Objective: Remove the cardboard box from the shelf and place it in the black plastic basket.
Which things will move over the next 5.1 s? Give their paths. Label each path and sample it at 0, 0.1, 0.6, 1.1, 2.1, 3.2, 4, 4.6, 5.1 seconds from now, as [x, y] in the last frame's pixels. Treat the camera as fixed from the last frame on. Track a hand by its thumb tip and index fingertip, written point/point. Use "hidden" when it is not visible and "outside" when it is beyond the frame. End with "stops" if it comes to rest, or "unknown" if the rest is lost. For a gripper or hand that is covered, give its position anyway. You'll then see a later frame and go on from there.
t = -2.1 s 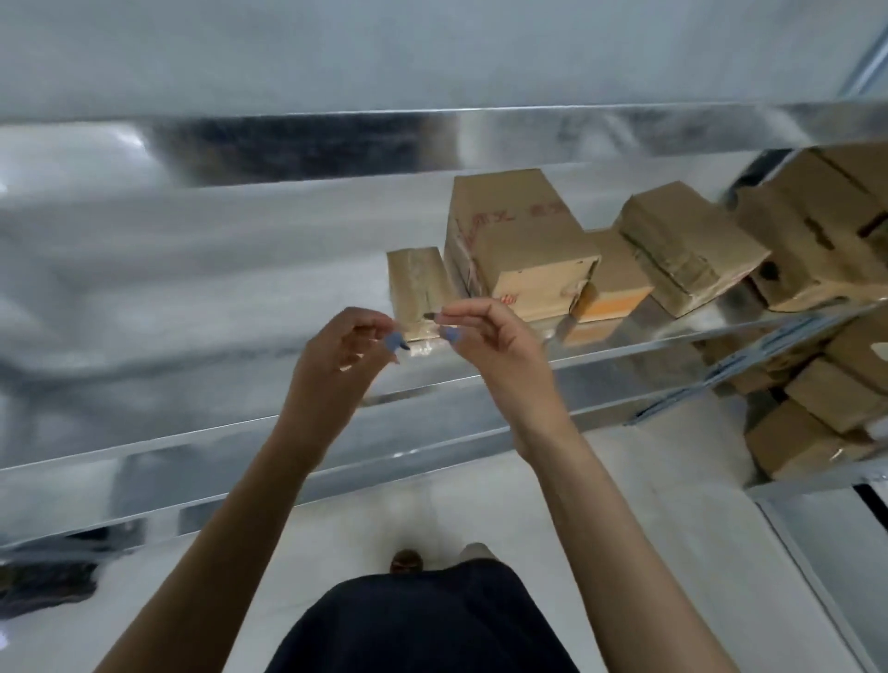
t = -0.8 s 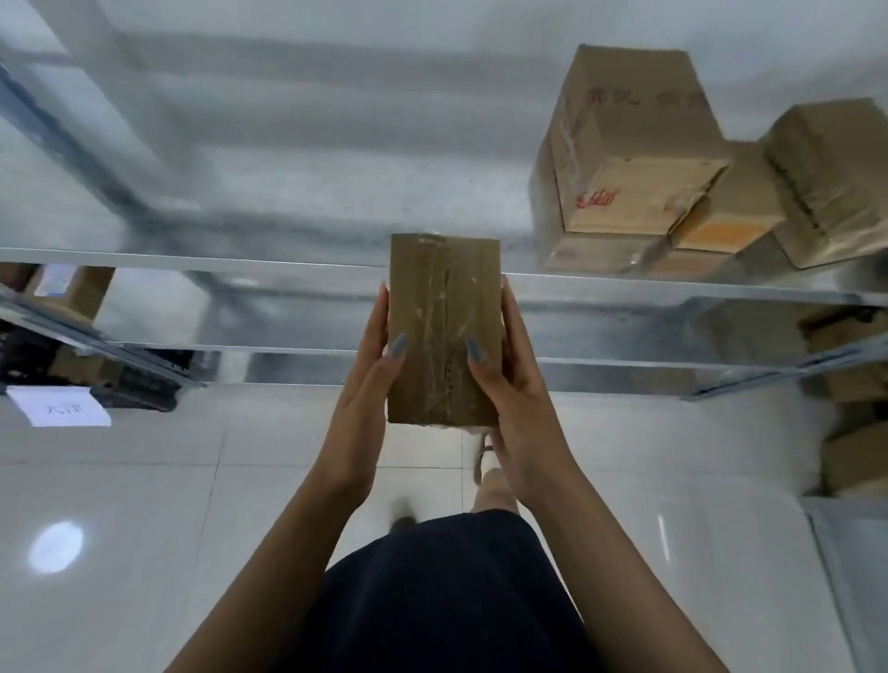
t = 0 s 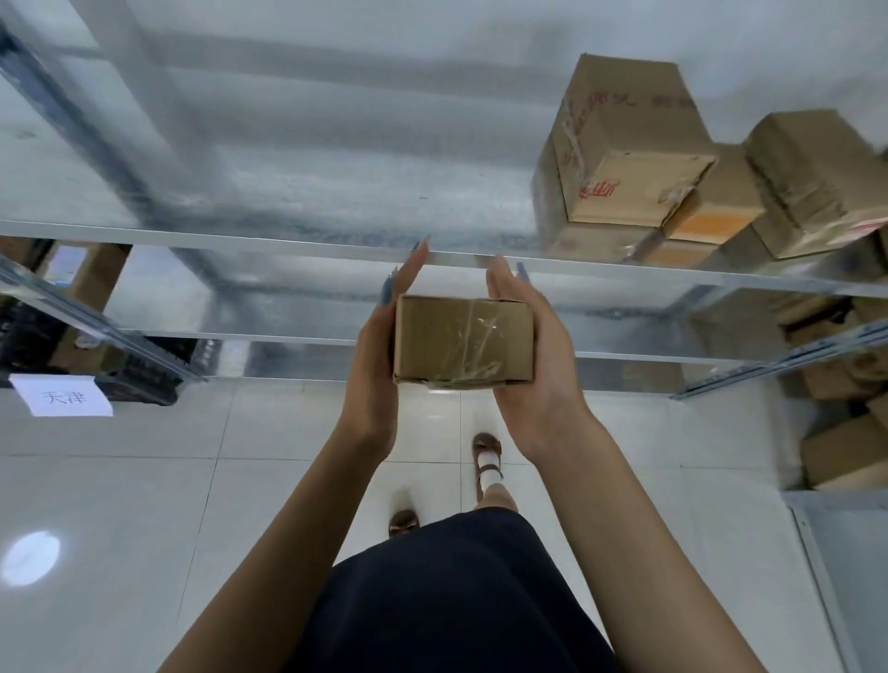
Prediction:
small narrow taped cardboard box: [463, 340] [458, 344] [445, 328] [395, 322] outside outside outside outside outside
left hand: [391, 300]/[439, 280] [396, 284]/[433, 261] [389, 245]/[433, 242] [346, 264]/[350, 224] outside outside outside outside outside
right hand: [504, 267]/[467, 259] [491, 271]/[460, 273] [502, 256]/[473, 219] [461, 262]/[406, 258] outside outside outside outside outside

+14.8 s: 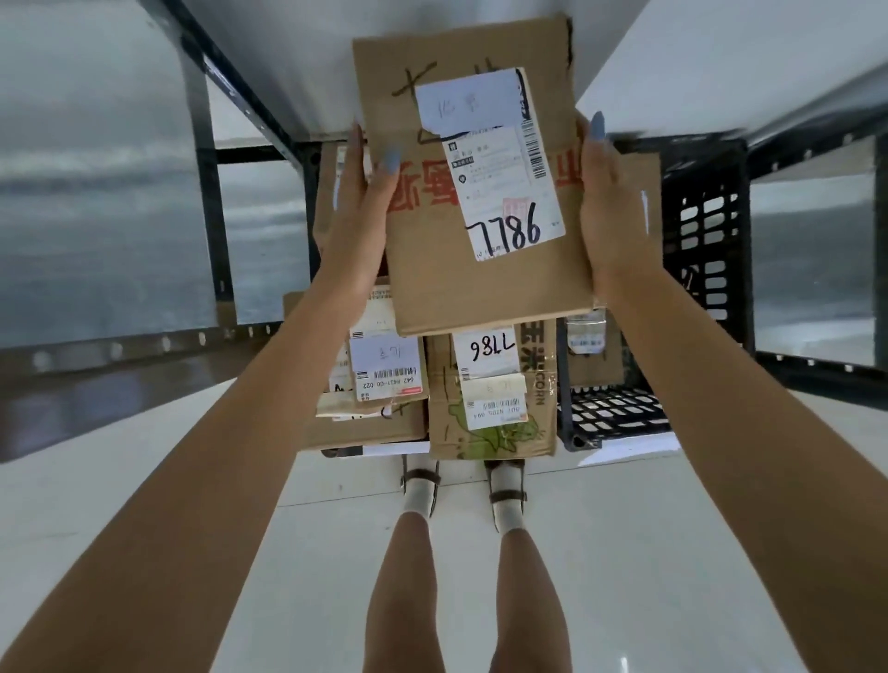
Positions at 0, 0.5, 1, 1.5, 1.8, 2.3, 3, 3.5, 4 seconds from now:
large cardboard box with red characters: [479, 178] [444, 191] stops

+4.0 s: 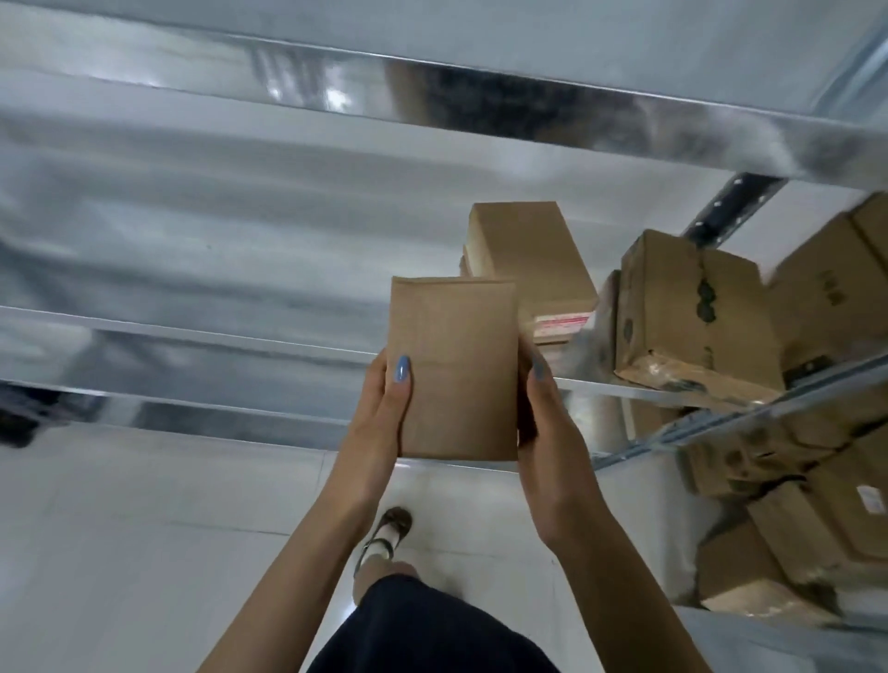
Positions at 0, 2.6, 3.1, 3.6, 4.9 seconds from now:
small cardboard box with orange end: [454, 368] [175, 486] outside outside outside
left hand: [402, 355]/[408, 340] [28, 506]/[70, 425] unknown
right hand: [530, 358]/[514, 330] [235, 402]/[161, 423] unknown

